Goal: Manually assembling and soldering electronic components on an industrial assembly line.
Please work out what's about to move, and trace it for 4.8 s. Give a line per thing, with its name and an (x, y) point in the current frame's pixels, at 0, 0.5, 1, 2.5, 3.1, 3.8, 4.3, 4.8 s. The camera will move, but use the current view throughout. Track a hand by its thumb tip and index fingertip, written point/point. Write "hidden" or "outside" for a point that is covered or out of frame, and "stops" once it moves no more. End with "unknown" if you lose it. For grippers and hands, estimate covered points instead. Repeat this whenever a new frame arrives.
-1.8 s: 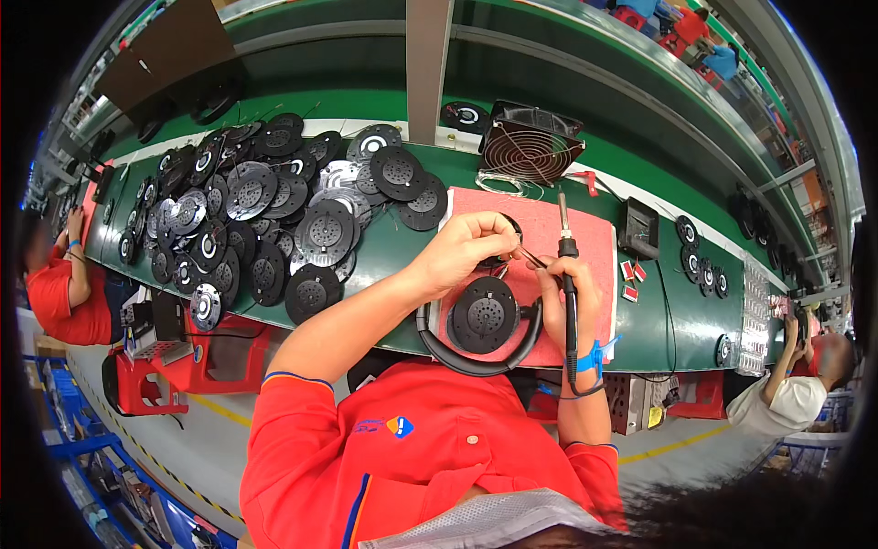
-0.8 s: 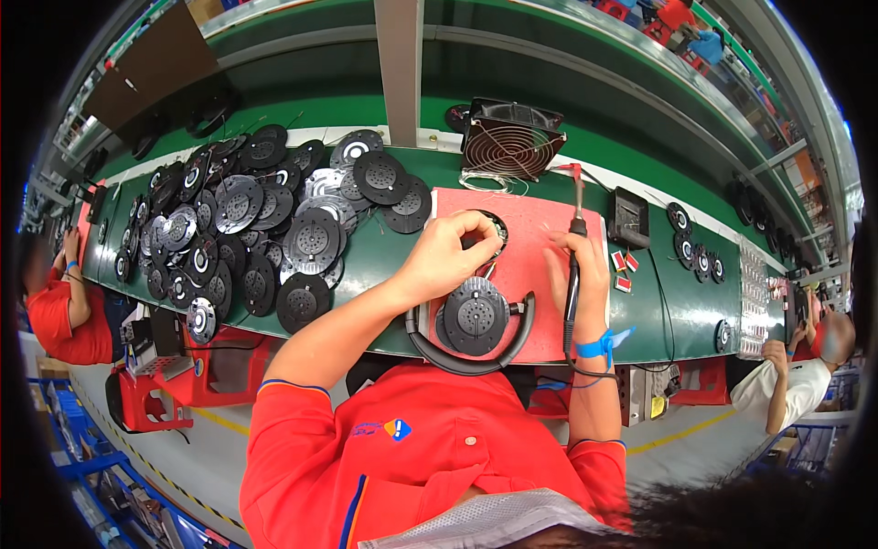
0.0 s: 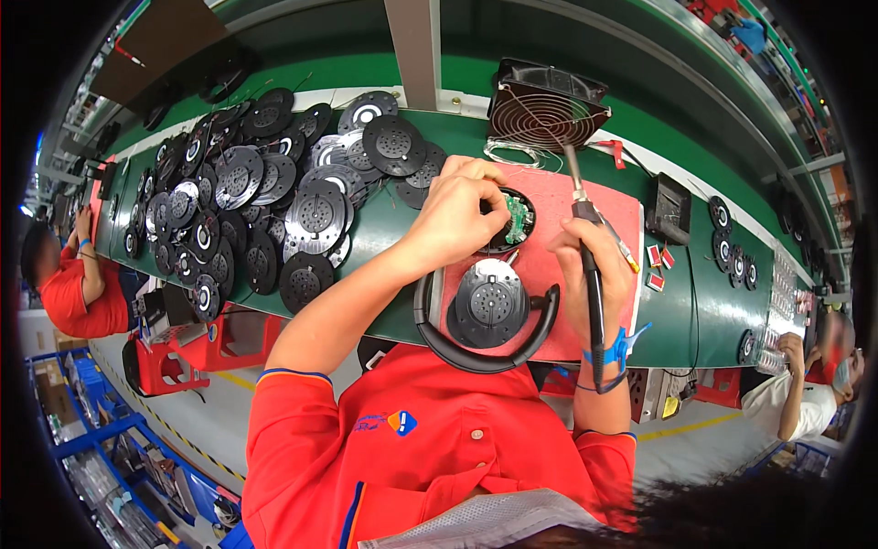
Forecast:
black soldering iron: (589, 240) (580, 273) (577, 274) (577, 281) (573, 281) (582, 283) (577, 285) (572, 285)
right hand: (556, 245)/(565, 228) (562, 263)/(561, 265) (566, 261)/(558, 266) (568, 264)/(558, 272) (564, 264)/(555, 272) (576, 267)/(566, 274) (571, 266)/(560, 275) (564, 266)/(555, 274)

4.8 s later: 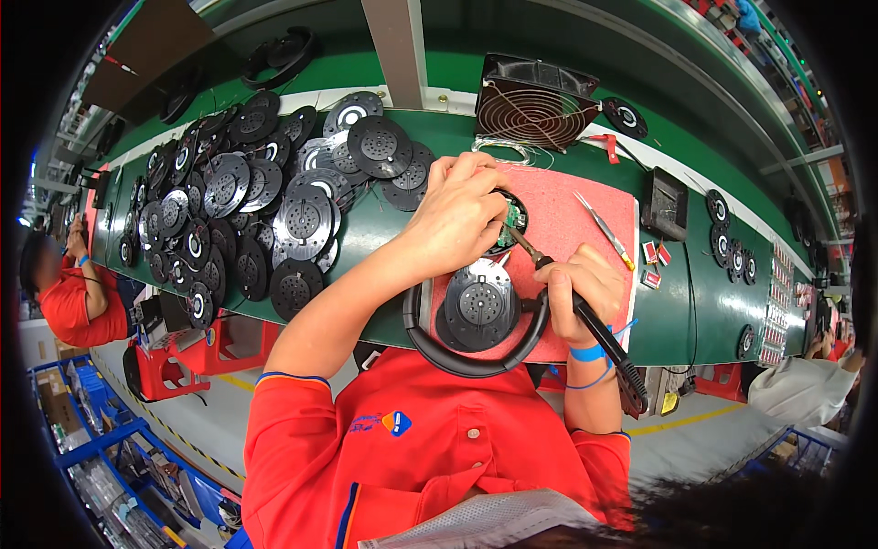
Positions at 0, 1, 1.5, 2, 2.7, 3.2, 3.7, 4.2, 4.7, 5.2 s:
black soldering iron: (564, 285) (543, 351) (667, 306) (649, 272) (733, 337) (742, 349) (754, 376) (738, 407) (732, 406) (751, 422)
round black speaker disc: (624, 118) (624, 118) (624, 118) (624, 118) (634, 115) (664, 130) (580, 229) (600, 257) (629, 303) (629, 303)
clear plastic battery tray: (778, 305) (778, 305) (778, 305) (778, 305) (778, 305) (778, 305) (773, 313) (764, 329) (758, 327) (777, 327)
left hand: (495, 222)/(492, 219) (474, 216)/(474, 208) (405, 231)/(408, 227) (468, 245)/(475, 243) (642, 125)/(648, 118) (672, 113)/(663, 109) (586, 183)/(571, 176) (711, 276)/(718, 252) (742, 250)/(738, 232) (760, 234)/(756, 233)
right hand: (555, 267)/(546, 275) (514, 359)/(534, 355) (644, 301)/(664, 295) (635, 272)/(642, 265) (726, 321)/(740, 325) (754, 340)/(755, 357) (762, 362)/(766, 376) (748, 387)/(752, 397) (736, 387)/(746, 398) (754, 405)/(767, 410)

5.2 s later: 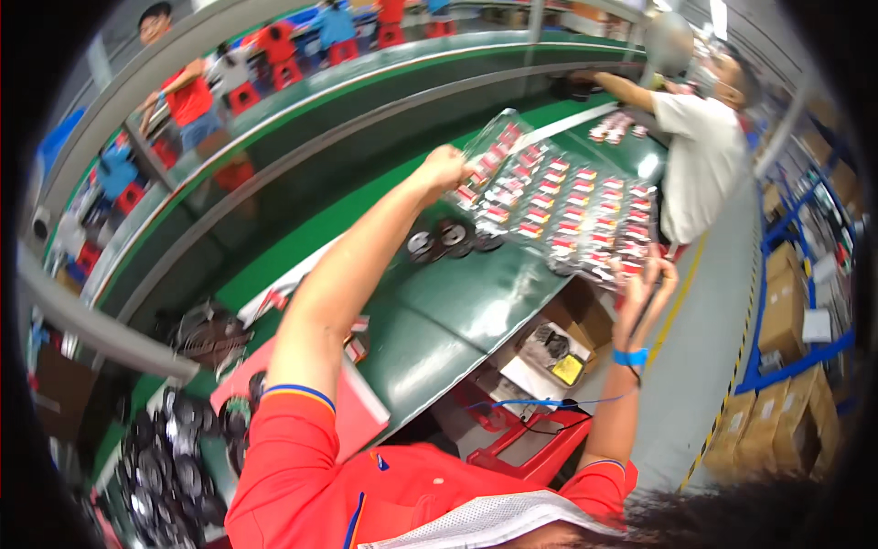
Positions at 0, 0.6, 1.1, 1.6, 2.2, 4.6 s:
black soldering iron: (654, 288) (654, 326) (643, 299) (619, 241) (589, 201) (534, 298)
clear plastic battery tray: (560, 206) (368, 479) (366, 474) (373, 376) (360, 323) hidden
left hand: (470, 173)/(464, 179) (330, 483)/(322, 473) (338, 498)/(312, 481) (302, 417)/(286, 362) (260, 376)/(276, 330) unknown
right hand: (636, 275)/(657, 258) (635, 342)/(641, 303) (635, 290)/(621, 270) (608, 219)/(583, 214) (563, 189)/(558, 182) (512, 290)/(513, 276)

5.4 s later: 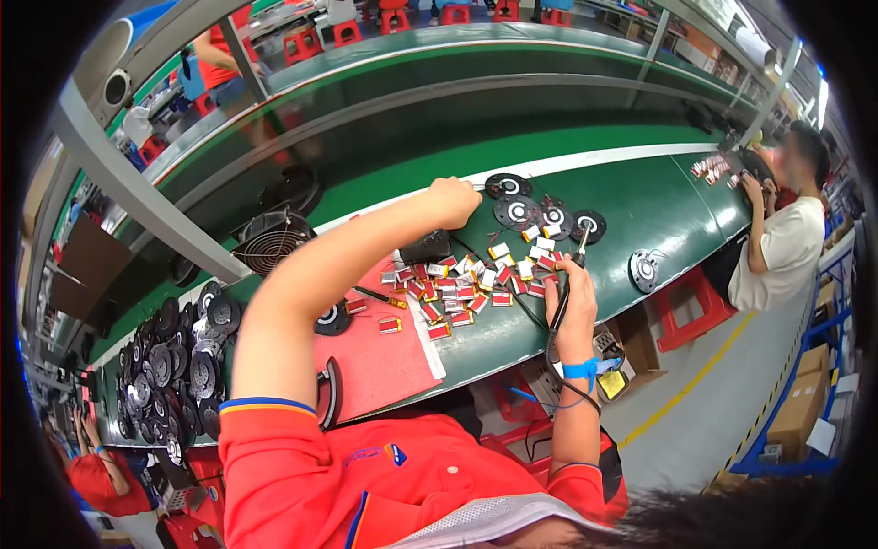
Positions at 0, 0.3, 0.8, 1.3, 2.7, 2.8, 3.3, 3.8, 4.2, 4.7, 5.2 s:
black soldering iron: (569, 281) (554, 281) (500, 288) (401, 315) (364, 315) (325, 315) (305, 313) (313, 309) (311, 351) stops
small battery with wires: hidden hidden (288, 336) hidden (287, 346) (284, 361) (287, 362) hidden hidden hidden hidden
left hand: (460, 214)/(465, 206) (475, 227)/(479, 220) (289, 311)/(293, 293) (323, 320)/(327, 305) (281, 338)/(287, 341) (280, 337)/(285, 344) (289, 339)/(294, 342) (298, 341)/(299, 339) stops
right hand: (551, 280)/(563, 262) (535, 285)/(547, 263) (476, 295)/(477, 272) (389, 334)/(378, 312) (352, 330)/(338, 312) (317, 339)/(301, 321) (296, 337)/(287, 317) (307, 320)/(297, 311) (297, 348)/(313, 344) (299, 345)/(317, 353) (299, 346)/(312, 352)

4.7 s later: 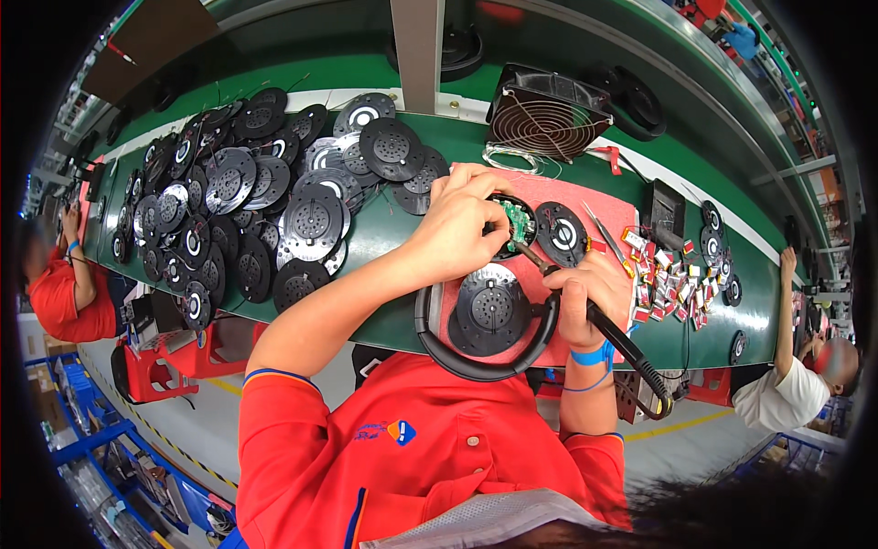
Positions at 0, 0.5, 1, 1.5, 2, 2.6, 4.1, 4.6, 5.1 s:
black soldering iron: (572, 292) (572, 291) (583, 297) (576, 295) (570, 294) (596, 296) (642, 98) (709, 297) (661, 276)
black headphones with exposed circuit board: (488, 295) (489, 296) (489, 296) (489, 295) (488, 296) (492, 295) (653, 102) (692, 132) (692, 132)
black headphones with covered earcups: (450, 52) (450, 52) (450, 52) (450, 52) (450, 52) (450, 52) (450, 52) (565, 80) (591, 31)
left hand: (498, 235)/(501, 232) (499, 235)/(500, 232) (499, 235)/(499, 233) (498, 240)/(497, 236) (500, 239)/(497, 237) (502, 236)/(500, 233) (501, 57)/(487, 59) (535, 108)/(527, 111) (548, 37)/(552, 25)
right hand: (568, 275)/(555, 283) (562, 273)/(554, 281) (581, 278)/(566, 284) (571, 277)/(560, 285) (562, 276)/(554, 285) (596, 280)/(580, 277) (625, 101)/(638, 88) (689, 295)/(702, 278) (637, 286)/(649, 280)

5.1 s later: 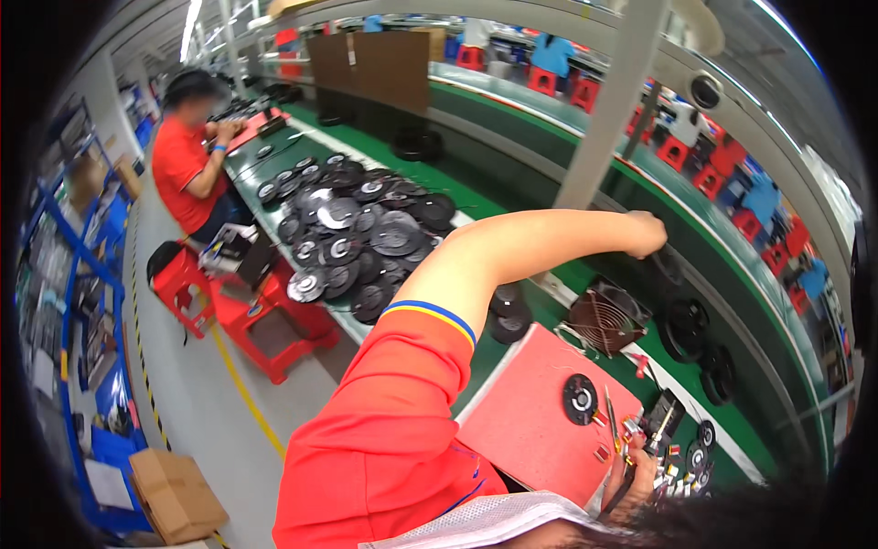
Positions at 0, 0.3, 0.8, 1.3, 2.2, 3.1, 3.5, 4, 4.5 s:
black soldering iron: (642, 456) (631, 473) (591, 462) (608, 460) (612, 436) (616, 439) (616, 439) (618, 438) (598, 461)
black headphones with covered earcups: (665, 264) (678, 288) (511, 416) (503, 417) (502, 422) (501, 418) (505, 418) (508, 424) (552, 387)
left hand: (637, 259)/(644, 251) (599, 305)/(616, 294) (450, 419)/(468, 408) (526, 414)/(560, 388) (525, 394)/(554, 377) (515, 385)/(544, 367) (511, 391)/(558, 363) (515, 407)/(567, 383) (547, 371)/(556, 308)
right hand: (620, 460)/(631, 454) (619, 467)/(627, 464) (565, 461)/(579, 453) (592, 454)/(603, 447) (602, 430)/(609, 421) (603, 431)/(612, 423) (603, 432)/(611, 423) (606, 430)/(612, 421) (531, 484)/(600, 448)

